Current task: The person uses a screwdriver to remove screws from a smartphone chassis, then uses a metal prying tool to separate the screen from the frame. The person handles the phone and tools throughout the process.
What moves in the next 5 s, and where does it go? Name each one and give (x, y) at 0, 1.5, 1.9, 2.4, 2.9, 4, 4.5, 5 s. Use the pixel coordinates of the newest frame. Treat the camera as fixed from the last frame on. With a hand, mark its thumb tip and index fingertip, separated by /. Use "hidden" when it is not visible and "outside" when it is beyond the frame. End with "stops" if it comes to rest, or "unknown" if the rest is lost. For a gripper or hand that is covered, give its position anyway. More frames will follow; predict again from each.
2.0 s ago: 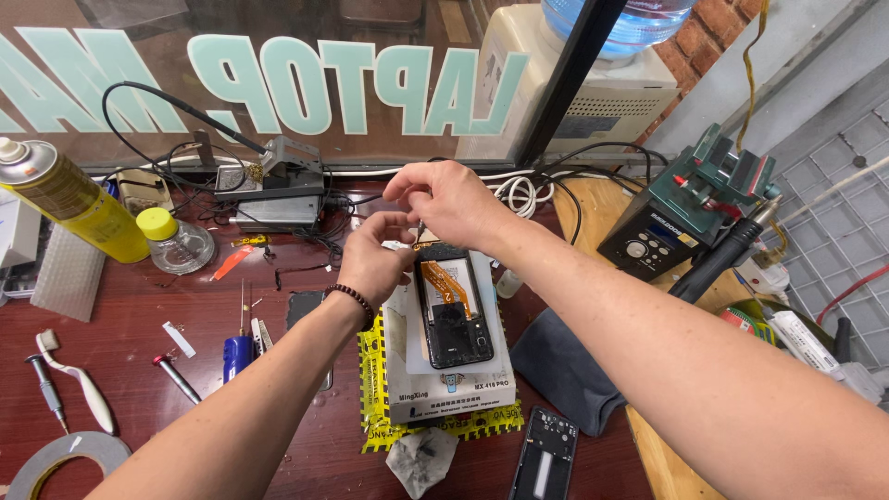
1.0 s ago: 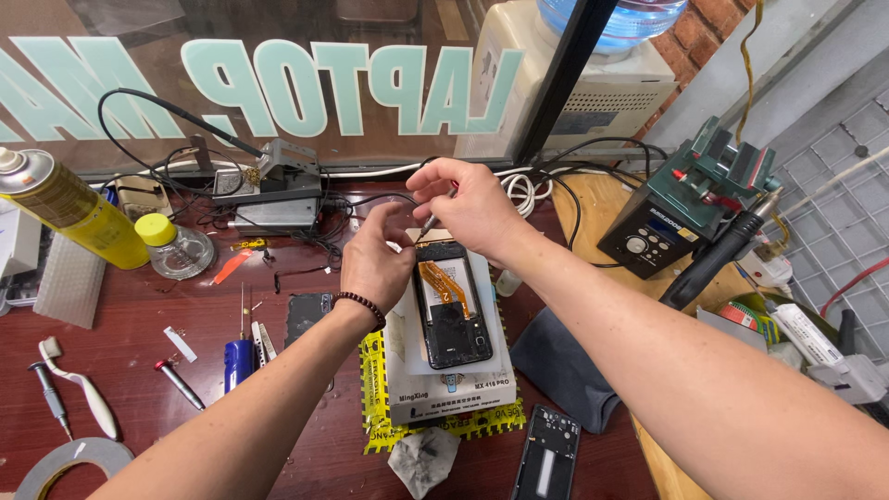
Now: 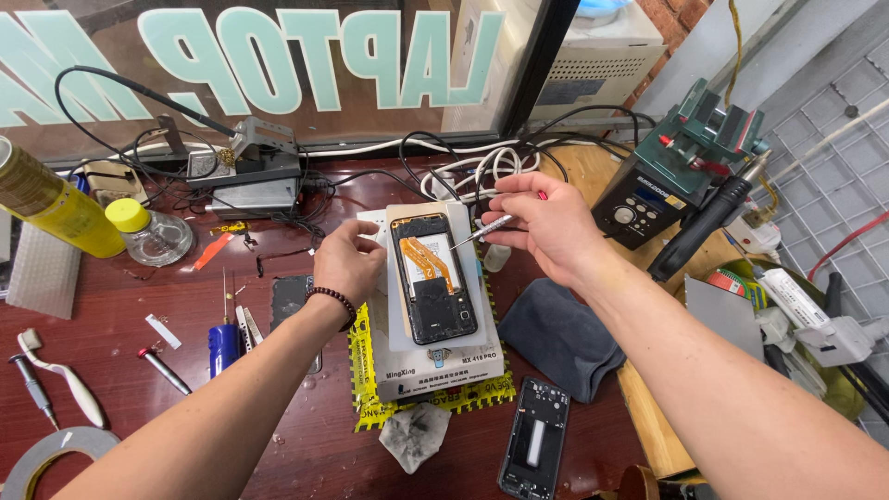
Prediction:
black smartphone with open back: (433, 278) (427, 272) (425, 237) (431, 248) (413, 278) (433, 281) stops
silver precision screwdriver with red cap: (497, 222) (510, 320) (518, 298) (530, 295) (486, 241) (202, 382) (226, 381) (167, 434)
left hand: (378, 251)/(374, 229) (412, 285)/(400, 267) (410, 221)/(420, 215) (377, 260)/(373, 243) (383, 292)/(355, 273) (230, 397)/(224, 409) (252, 391)/(231, 403) (261, 265)/(274, 271)
right hand: (504, 201)/(497, 186) (432, 262)/(447, 277) (451, 219)/(449, 235) (459, 228)/(456, 244) (494, 184)/(472, 193) (335, 251)/(328, 253) (311, 261)/(302, 264) (281, 232)/(267, 262)

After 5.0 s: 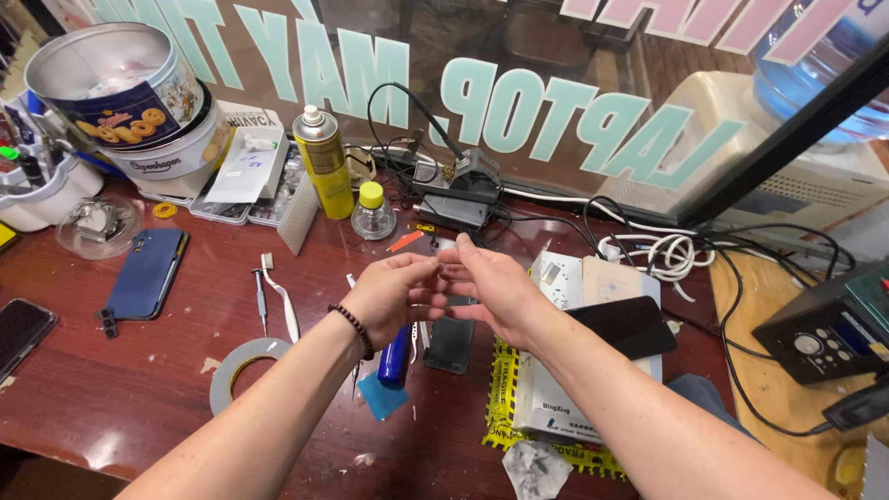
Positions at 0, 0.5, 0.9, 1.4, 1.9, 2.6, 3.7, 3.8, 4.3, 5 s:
left hand: (431, 262)/(436, 270) (403, 214)/(415, 226) (62, 207)/(161, 237) outside unknown
right hand: (465, 242)/(438, 261) (422, 199)/(390, 220) (162, 159)/(126, 248) outside unknown

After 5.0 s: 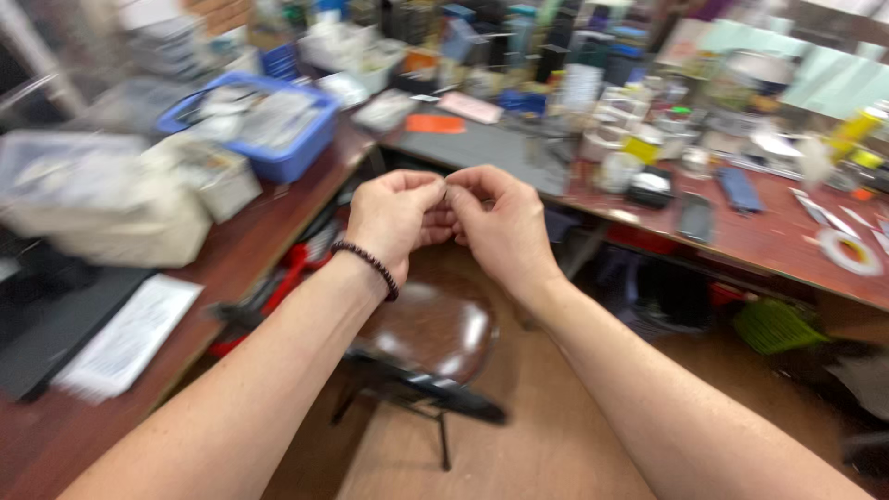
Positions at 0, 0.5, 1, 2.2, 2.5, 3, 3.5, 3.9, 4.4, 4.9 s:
tiny SIM ejector pin: (446, 189) (758, 244) outside outside outside outside outside outside outside outside
left hand: (439, 184)/(442, 184) (745, 235)/(745, 242) outside outside outside outside outside outside stops
right hand: (450, 188)/(448, 187) (777, 245)/(776, 244) outside outside outside outside outside outside stops

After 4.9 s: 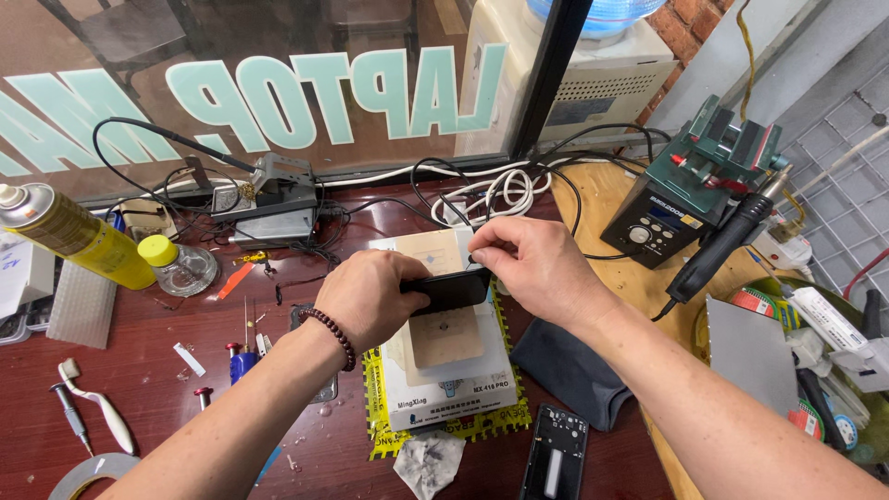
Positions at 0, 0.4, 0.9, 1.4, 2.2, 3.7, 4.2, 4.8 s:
black smartphone with open back: (435, 292) (434, 293) (413, 297) (418, 294) (455, 285) (456, 295) (455, 298) (465, 301)
left hand: (422, 300)/(428, 281) (421, 298)/(429, 279) (459, 276)/(458, 272) (466, 270)/(461, 268) (459, 275)/(462, 266) (407, 253)/(409, 248) (409, 257)/(414, 251) (419, 253)/(423, 259)
right hand: (478, 254)/(476, 248) (477, 254)/(470, 248) (465, 264)/(464, 260) (515, 215)/(512, 216) (496, 265)/(484, 259) (454, 254)/(440, 258) (455, 256)/(438, 262) (466, 257)/(453, 265)

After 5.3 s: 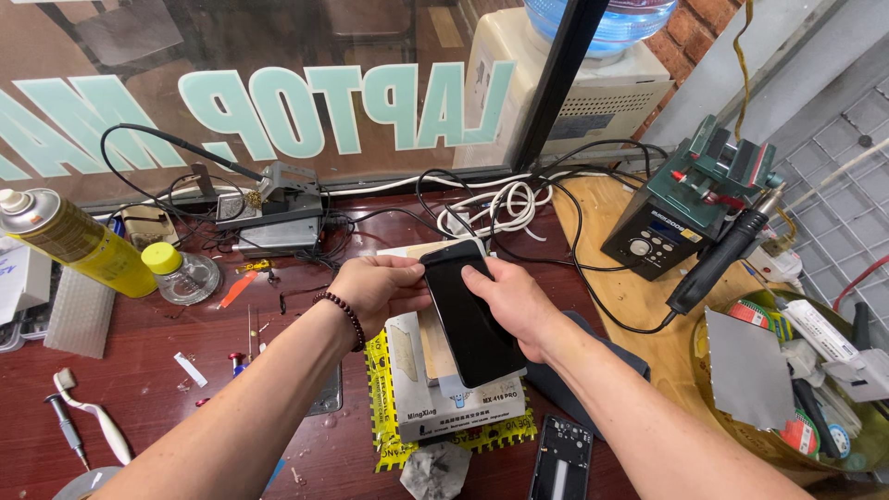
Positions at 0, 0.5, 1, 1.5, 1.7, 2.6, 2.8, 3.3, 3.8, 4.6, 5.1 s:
black smartphone with open back: (472, 314) (471, 312) (477, 305) (472, 301) (468, 301) (352, 316) (352, 317) (359, 312) (366, 308) (432, 251) (435, 263)
small SIM card tray: hidden (419, 272) (410, 275) (356, 275) (283, 292) (194, 346) (195, 348) (190, 347) (190, 344) (152, 340) (152, 340)
left hand: (416, 265)/(419, 268) (413, 269)/(413, 267) (403, 271)/(403, 273) (345, 275)/(348, 273) (273, 296)/(276, 294) (194, 345)/(193, 345) (191, 349)/(189, 351) (189, 345)/(178, 347) (189, 344)/(177, 348) (368, 276)/(398, 297) (382, 285)/(390, 281)
right hand: (463, 268)/(449, 276) (463, 269)/(451, 272) (471, 262)/(466, 272) (465, 258)/(473, 260) (461, 260)/(461, 261) (349, 273)/(342, 283) (351, 273)/(344, 283) (358, 268)/(348, 273) (369, 263)/(359, 272) (469, 212)/(453, 206) (490, 273)/(489, 272)

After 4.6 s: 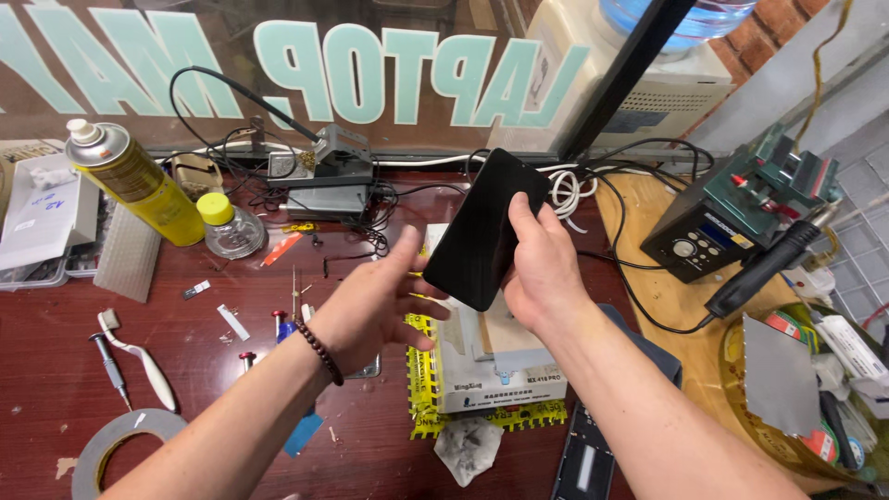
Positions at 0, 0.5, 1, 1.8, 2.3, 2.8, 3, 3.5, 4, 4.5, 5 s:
black smartphone with open back: (485, 229) (484, 242) (476, 257) (471, 282) (478, 285) (478, 285) (478, 285) (475, 281) (468, 263) stops
flat metal prying tool: (307, 315) hidden hidden hidden hidden hidden (320, 272) (573, 197) (588, 255) (623, 260) (601, 249)
left hand: (413, 248)/(438, 272) (424, 259)/(431, 255) (423, 237)/(425, 234) (293, 319)/(293, 316) (305, 311)/(291, 301) (310, 308)/(285, 287) (319, 250)/(303, 228) (451, 232)/(417, 207) (424, 214)/(414, 229) (444, 211)/(420, 231) (447, 213)/(420, 228)
right hand: (521, 195)/(502, 187) (534, 258)/(533, 256) (525, 276)/(524, 260) (519, 269)/(518, 260) (520, 281)/(525, 264) (525, 281)/(528, 263) (548, 234)/(544, 225) (548, 220)/(545, 225) (526, 277)/(536, 279) (566, 251)/(551, 249) (543, 254)/(532, 252)

